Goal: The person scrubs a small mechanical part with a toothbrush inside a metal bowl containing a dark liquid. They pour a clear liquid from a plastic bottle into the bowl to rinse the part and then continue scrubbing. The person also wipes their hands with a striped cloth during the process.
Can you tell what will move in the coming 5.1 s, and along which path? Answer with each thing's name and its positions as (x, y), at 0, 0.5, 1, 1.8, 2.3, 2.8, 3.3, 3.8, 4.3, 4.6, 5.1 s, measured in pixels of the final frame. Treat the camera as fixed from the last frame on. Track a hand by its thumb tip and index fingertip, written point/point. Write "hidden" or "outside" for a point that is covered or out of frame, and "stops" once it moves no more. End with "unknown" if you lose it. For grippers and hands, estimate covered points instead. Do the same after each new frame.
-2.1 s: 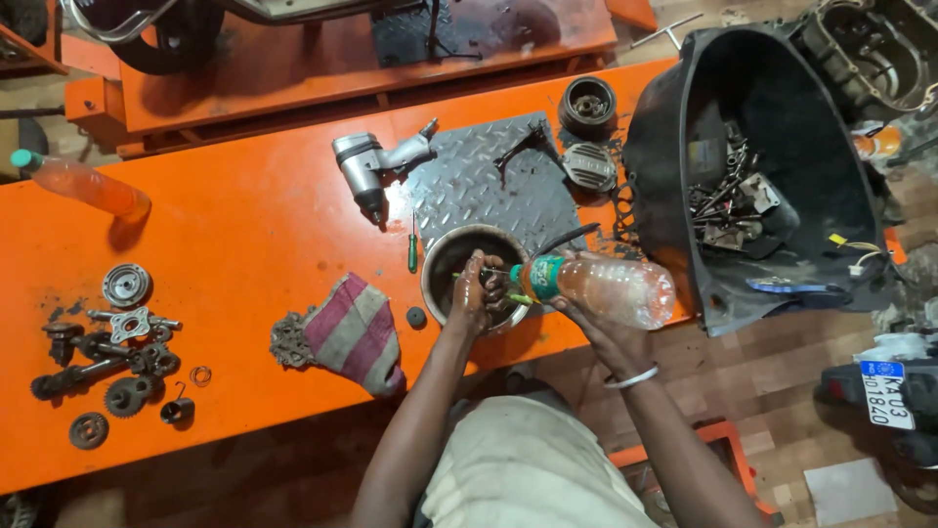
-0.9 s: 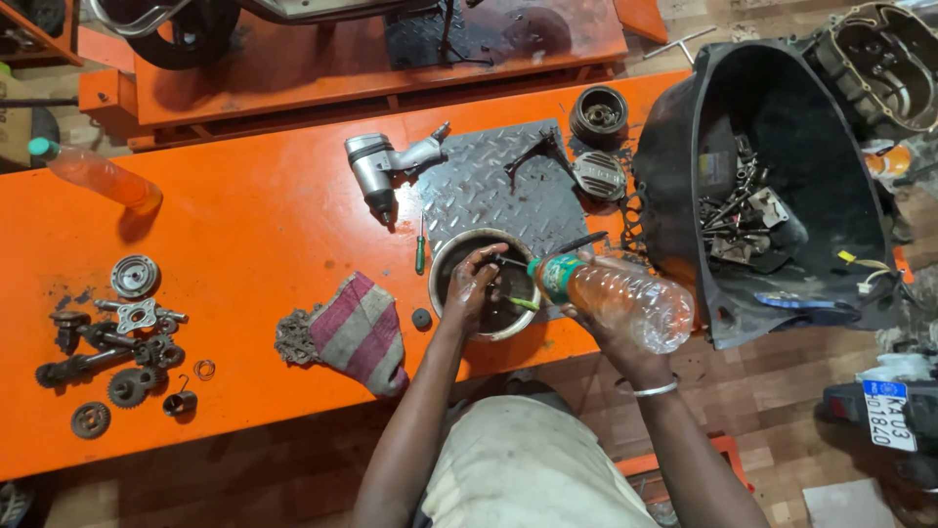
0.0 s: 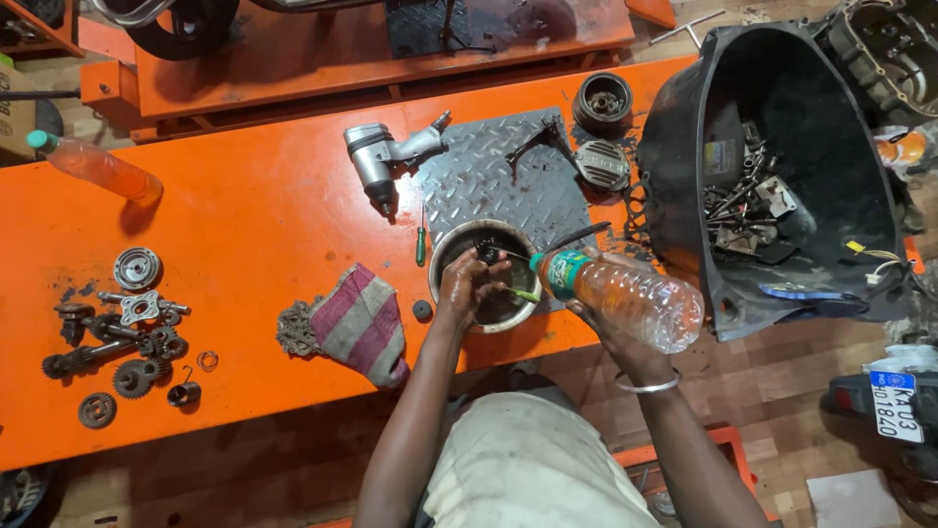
clear plastic bottle with green label: (619, 293) (666, 321) (673, 336) (702, 358) (686, 337) (681, 334) (707, 330) (700, 325) (686, 287) (684, 267) (607, 206)
small black gear part: (490, 254) (486, 272) (489, 272) (487, 282) (490, 277) (495, 277) (491, 269) (494, 275) (495, 268) (493, 269) (517, 248)
left hand: (481, 260)/(489, 247) (489, 260)/(487, 263) (489, 263)/(489, 263) (505, 281)/(498, 278) (488, 266)/(486, 268) (496, 270)/(498, 266) (496, 267)/(493, 260) (500, 269)/(498, 265) (479, 252)/(501, 259) (479, 255)/(504, 255) (514, 256)/(506, 233)
right hand: (562, 310)/(592, 259) (547, 322)/(569, 271) (545, 319)/(567, 270) (547, 318)/(569, 269) (547, 324)/(567, 274) (540, 328)/(559, 277) (540, 325)/(557, 275) (542, 323)/(560, 271) (570, 293)/(588, 251) (579, 289)/(606, 244) (574, 207)/(548, 210)

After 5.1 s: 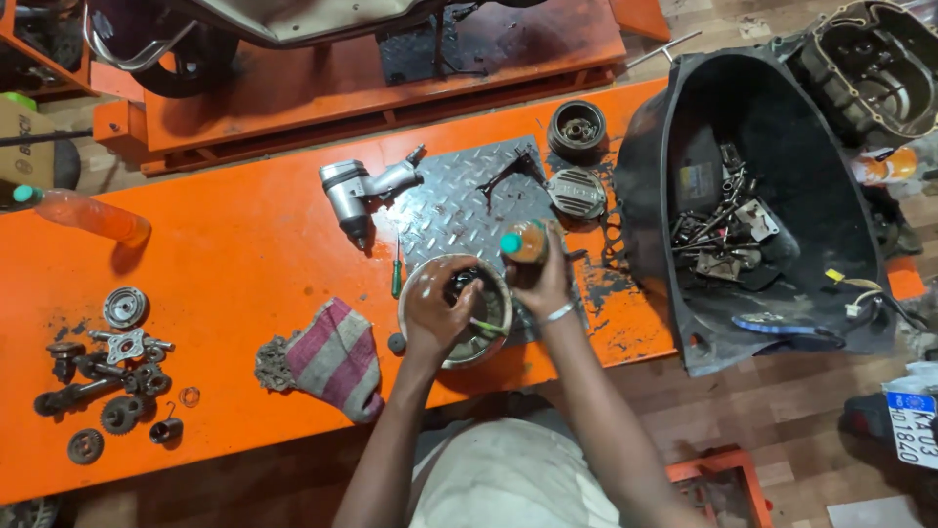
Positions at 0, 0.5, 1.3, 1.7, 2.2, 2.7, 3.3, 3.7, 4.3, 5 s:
clear plastic bottle with green label: (525, 246) (556, 173) (543, 287) stops
green and purple toothbrush: (487, 326) (487, 326) (487, 326) (487, 326) (487, 326) (502, 361) (511, 362) (504, 364) (505, 348) (505, 359)
small black gear part: (462, 282) (429, 286) (387, 298) (314, 335) (205, 391) stops
tiny metal part: hidden hidden hidden hidden hidden (477, 348) (482, 328) (483, 330) (480, 330) (472, 336)
left hand: (479, 282)/(469, 259) (454, 286)/(439, 260) (377, 283)/(388, 290) (267, 320)/(262, 319) (405, 332)/(400, 320) (477, 329)/(490, 327) (473, 321)/(480, 315) (477, 321)/(486, 318) (469, 322)/(480, 320) (468, 329)/(478, 351)
right hand: (551, 225)/(527, 228) (547, 207)/(503, 202) (651, 408)/(633, 403) (611, 391)/(610, 383) (579, 318)/(582, 308) (512, 344)/(515, 329) (539, 378)/(535, 348) (529, 394)/(517, 353) (524, 363)/(520, 346) (526, 296)/(530, 274)

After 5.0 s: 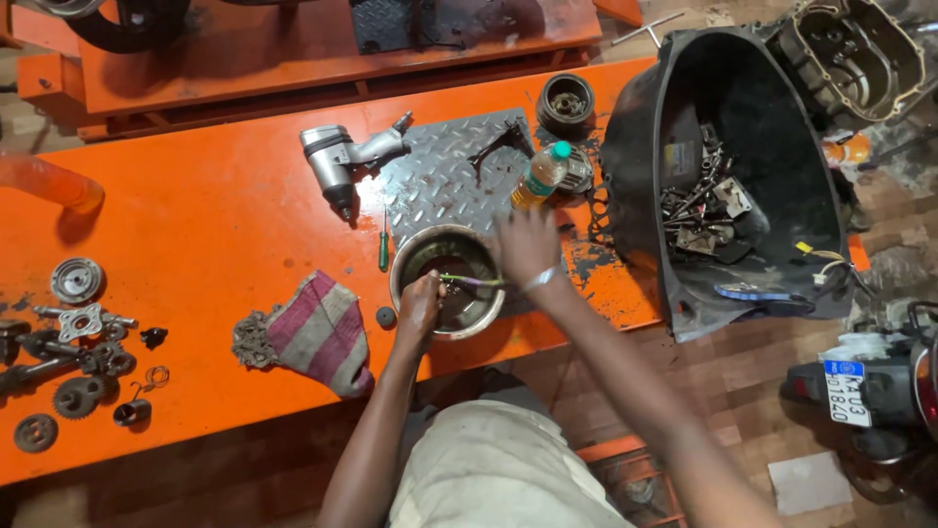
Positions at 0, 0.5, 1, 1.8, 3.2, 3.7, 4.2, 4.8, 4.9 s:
clear plastic bottle with green label: (539, 177) (548, 187) (551, 287) (537, 231) (508, 183) stops
green and purple toothbrush: (472, 280) (472, 280) (472, 280) (472, 280) (444, 272) (463, 271) (465, 286) stops
tiny metal part: (438, 280) (442, 280) (467, 270) (448, 275) hidden hidden hidden hidden hidden
pink and grey striped cloth: (318, 333) (318, 333) (318, 333) (318, 333) (321, 321) (339, 327) (328, 353) (349, 346) (352, 344)
left hand: (435, 272)/(444, 295) (445, 277)/(453, 274) (472, 259)/(479, 269) (470, 272)/(465, 263) (309, 332)/(281, 322) (313, 339)/(297, 330) (323, 360)/(286, 347) (343, 364)/(305, 350) (342, 362)/(305, 349)
right hand: (492, 238)/(496, 219) (540, 180)/(545, 160) (517, 299)/(539, 252) (545, 221)/(529, 221) (449, 286)/(450, 268) (491, 289)/(494, 276) (510, 311)/(509, 298) (556, 166)/(560, 151) (537, 146)/(534, 129)

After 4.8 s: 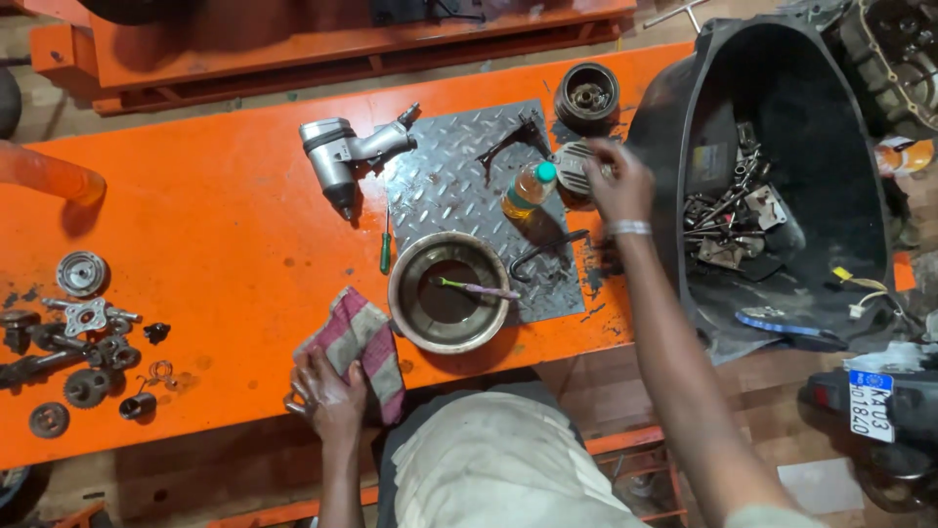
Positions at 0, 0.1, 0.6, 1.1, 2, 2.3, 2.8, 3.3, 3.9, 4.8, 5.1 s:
green and purple toothbrush: (478, 289) (478, 289) (478, 289) (478, 289) (480, 274) (480, 270) (517, 311) (500, 303) (501, 286) (481, 317) (485, 316)
pink and grey striped cloth: (359, 348) (362, 347) (347, 332) (329, 376) stops
metal bracket arm: (513, 139) (513, 139) (544, 128) (513, 161) (427, 322) (422, 319) (450, 303) (459, 301) (446, 307) (450, 316) (454, 314)
left hand: (354, 361)/(315, 347) (352, 361)/(315, 347) (347, 360)/(337, 355) (417, 288)/(420, 272) (425, 297)/(436, 278) (426, 293)/(430, 277) (452, 278)/(455, 263) (458, 285)/(459, 266) (448, 292)/(451, 272) (439, 277)/(455, 271) (441, 277)/(458, 273)
right hand: (587, 164)/(592, 147) (568, 138)/(565, 119) (538, 109)/(540, 104) (573, 147)/(568, 135) (486, 260)/(479, 240) (498, 282)/(499, 264) (539, 359)/(531, 318) (515, 357)/(507, 320) (518, 334)/(507, 296) (502, 359)/(484, 319) (501, 359)/(487, 317)

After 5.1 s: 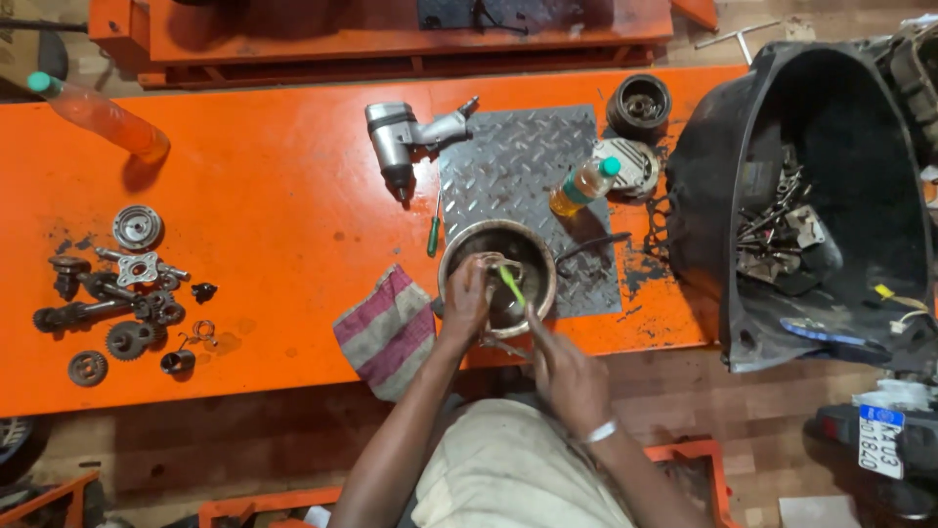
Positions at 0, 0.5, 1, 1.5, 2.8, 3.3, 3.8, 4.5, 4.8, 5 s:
green and purple toothbrush: (520, 298) (506, 300) (509, 284) (508, 288) (555, 276) (521, 272) (508, 282) (520, 310) (529, 307) (531, 302)
metal bracket arm: (490, 293) (477, 292) (505, 288) (506, 288) (474, 291) (471, 304) (468, 266) (503, 258) (495, 256) (504, 256)
left hand: (478, 257)/(493, 256) (468, 242)/(486, 243) (468, 233)/(520, 255) (463, 232)/(512, 241) (502, 266)/(489, 248) (519, 291)/(521, 261) (463, 221)/(485, 235) (478, 194)/(508, 224) (465, 188)/(502, 218) (476, 193)/(512, 220)
right hand: (535, 340)/(526, 297) (530, 346)/(518, 303) (529, 349)/(518, 301) (528, 348)/(516, 299) (578, 316)/(566, 284) (553, 316)/(535, 280) (536, 298)/(513, 276) (549, 363)/(535, 318) (554, 364)/(543, 320) (554, 356)/(547, 310)

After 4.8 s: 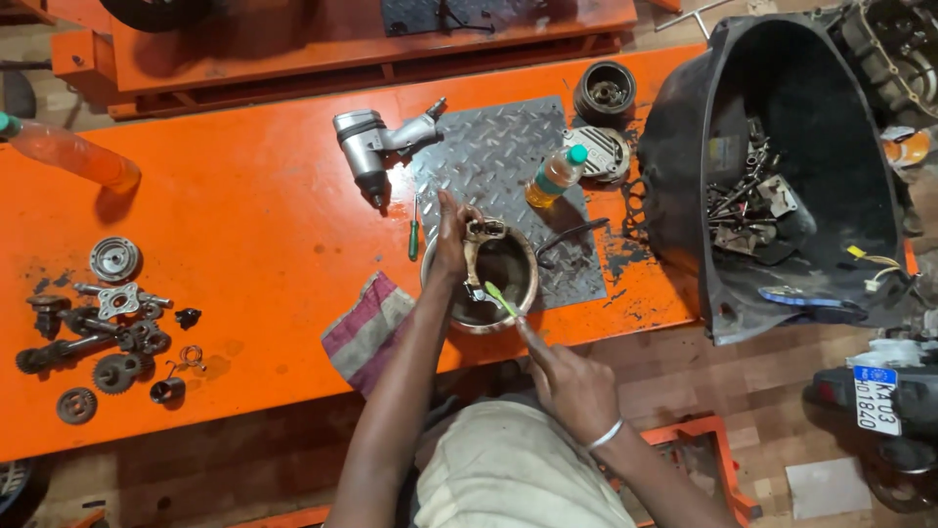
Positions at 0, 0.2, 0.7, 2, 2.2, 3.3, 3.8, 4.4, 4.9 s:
green and purple toothbrush: (509, 307) (509, 301) (504, 234) (518, 259) (520, 271) (530, 258) (522, 294) (530, 278) (520, 288)
metal bracket arm: (473, 260) (483, 258) (487, 259) (457, 289) (454, 295) (454, 265) (465, 268) stops
left hand: (437, 195)/(477, 221) (448, 200)/(487, 223) (459, 198)/(485, 209) (485, 227)/(488, 231) (501, 243)/(494, 247) (432, 251)/(402, 245) (474, 268)/(423, 248) (479, 262)/(440, 246) (465, 257)/(432, 246)
right hand: (538, 361)/(523, 318) (537, 353)/(525, 308) (523, 290)/(513, 249) (538, 283)/(524, 261) (539, 290)/(525, 270) (548, 304)/(539, 266) (548, 339)/(530, 299) (560, 340)/(545, 298) (552, 333)/(533, 293)

